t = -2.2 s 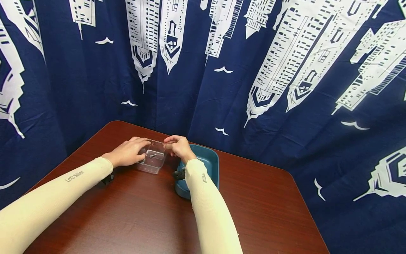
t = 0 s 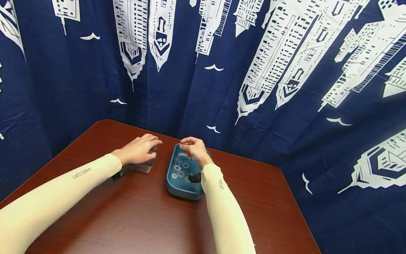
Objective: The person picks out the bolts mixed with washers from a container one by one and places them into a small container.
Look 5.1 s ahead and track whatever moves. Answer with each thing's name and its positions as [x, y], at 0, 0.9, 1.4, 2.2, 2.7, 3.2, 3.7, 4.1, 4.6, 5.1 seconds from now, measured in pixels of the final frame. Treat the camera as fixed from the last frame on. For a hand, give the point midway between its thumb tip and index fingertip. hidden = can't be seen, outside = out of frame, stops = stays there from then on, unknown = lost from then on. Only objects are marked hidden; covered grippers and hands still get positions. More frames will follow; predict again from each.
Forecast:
left hand: [163, 148] [178, 154] [182, 156] stops
right hand: [185, 145] [190, 149] [191, 150] [188, 154] [184, 156] [184, 158] [182, 159] stops

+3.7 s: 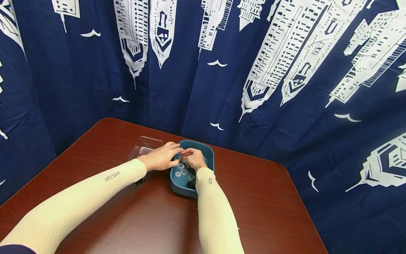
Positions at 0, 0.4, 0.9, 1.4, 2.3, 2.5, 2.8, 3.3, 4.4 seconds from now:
small silver bolt: hidden hidden hidden hidden hidden hidden [183, 161] [182, 160] [186, 153]
right hand: [185, 157] [185, 157] [185, 158] [184, 158] [185, 159] [185, 159] [185, 159] [186, 159] [193, 149]

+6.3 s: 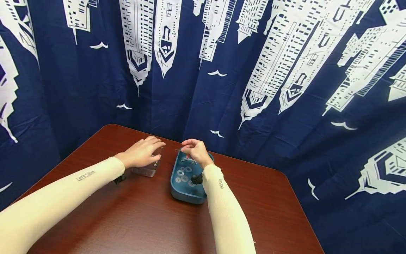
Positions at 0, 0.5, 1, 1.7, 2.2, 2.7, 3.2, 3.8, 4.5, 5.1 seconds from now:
small silver bolt: [178, 150] [173, 149] [168, 148] [163, 148] [161, 147] [158, 148] [147, 167] stops
left hand: [167, 150] [159, 148] [152, 148] [148, 149] [147, 150] [146, 152] [146, 152] [147, 152] [149, 151] [157, 151]
right hand: [186, 147] [181, 146] [177, 146] [171, 146] [169, 146] [167, 147] [165, 149] [170, 148] [179, 148] [186, 149]

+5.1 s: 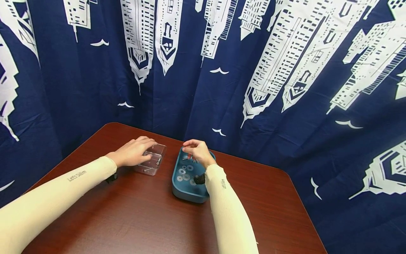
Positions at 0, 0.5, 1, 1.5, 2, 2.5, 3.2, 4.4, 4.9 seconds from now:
left hand: [159, 149] [166, 151] [178, 154] [184, 156] [187, 158] stops
right hand: [187, 147] [192, 149] [195, 151] [198, 151] [200, 152] [200, 154] [200, 157] [200, 160] [201, 161]

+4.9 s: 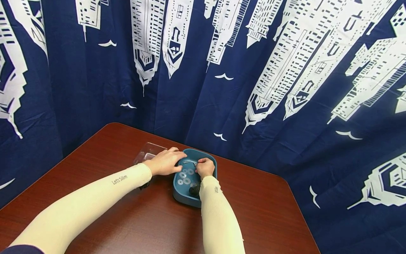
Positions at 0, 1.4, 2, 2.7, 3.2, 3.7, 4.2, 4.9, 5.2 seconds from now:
small silver bolt: hidden [196, 168] [193, 166] [193, 164] [194, 161] [194, 157] [190, 153] [183, 151] [180, 149]
left hand: [189, 162] [189, 162] [189, 162] [189, 162] [189, 162] [188, 158] [181, 155] [170, 151] [164, 149]
right hand: [202, 164] [201, 166] [198, 165] [199, 163] [200, 159] [199, 156] [194, 152] [188, 149] [184, 148]

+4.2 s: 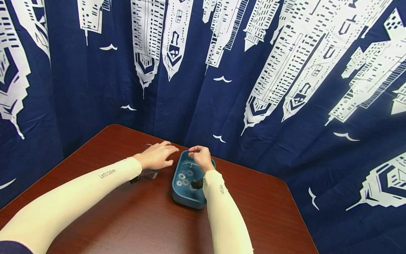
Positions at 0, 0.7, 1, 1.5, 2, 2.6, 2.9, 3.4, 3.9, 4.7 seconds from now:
small silver bolt: [189, 155] [182, 152] [179, 150] [172, 149] [167, 150] [164, 150] [163, 150] [157, 160] hidden hidden
left hand: [180, 156] [169, 152] [163, 150] [154, 149] [149, 149] [149, 153] [149, 153] stops
right hand: [193, 153] [187, 150] [183, 149] [176, 148] [172, 149] [169, 148] [168, 149] [166, 150] [172, 150] [181, 150]

